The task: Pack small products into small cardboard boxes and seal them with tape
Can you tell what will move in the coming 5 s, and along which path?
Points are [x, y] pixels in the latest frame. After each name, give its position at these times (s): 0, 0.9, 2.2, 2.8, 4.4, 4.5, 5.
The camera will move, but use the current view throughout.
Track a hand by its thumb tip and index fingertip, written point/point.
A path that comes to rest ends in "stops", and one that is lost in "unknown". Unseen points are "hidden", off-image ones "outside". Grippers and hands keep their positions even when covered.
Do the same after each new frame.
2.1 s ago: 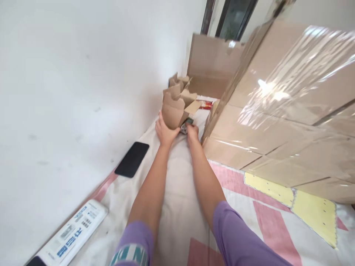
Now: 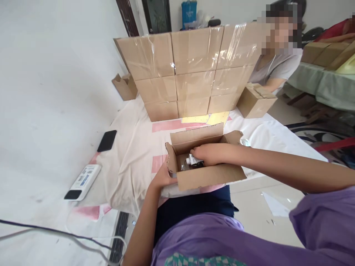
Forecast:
small cardboard box with taped flaps: [204, 159] hidden [200, 155] [198, 154] [195, 159] stops
white tape dispenser: [245, 142] [245, 142] [245, 142] [245, 148] [251, 157] stops
right hand: [205, 162]/[194, 158] [270, 143]/[265, 134] [233, 147]/[225, 136] [243, 154]/[249, 145] [256, 159]/[258, 165] [257, 160]/[260, 166] unknown

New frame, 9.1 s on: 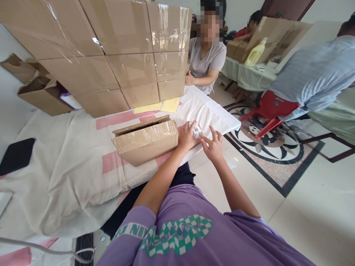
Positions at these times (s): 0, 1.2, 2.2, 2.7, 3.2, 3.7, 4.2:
left hand: [200, 136]/[196, 123] [201, 138]/[196, 123] [210, 147]/[212, 143] [193, 142]/[192, 147] [140, 129]/[140, 134] [160, 124]/[158, 127] [164, 124]/[161, 125]
right hand: [202, 140]/[199, 135] [200, 135]/[200, 139] [206, 148]/[205, 148] [197, 144]/[194, 139] [163, 127]/[158, 117] [165, 123]/[168, 110] [167, 119]/[168, 113]

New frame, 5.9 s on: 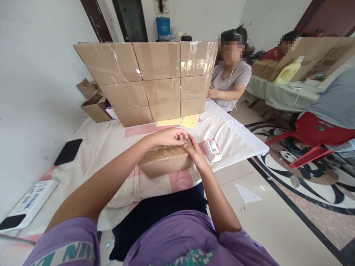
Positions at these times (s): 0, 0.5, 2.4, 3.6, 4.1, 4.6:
small cardboard box with taped flaps: [166, 159] [166, 159] [166, 156] hidden hidden [205, 112]
right hand: [184, 144]/[186, 132] [184, 144]/[186, 133] [183, 157]/[185, 144] unknown

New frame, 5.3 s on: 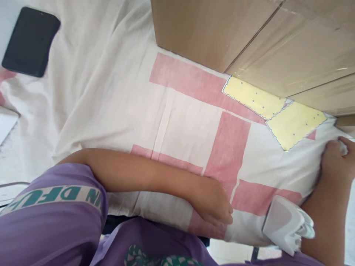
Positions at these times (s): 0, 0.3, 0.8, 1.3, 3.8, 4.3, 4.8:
small open cardboard box: outside outside outside outside hidden hidden [211, 169]
purple and white tissue pack: outside outside outside outside hidden hidden [231, 181]
right hand: [329, 136]/[339, 137] [331, 139]/[339, 137] [339, 144]/[340, 140] [221, 49]/[213, 71] unknown

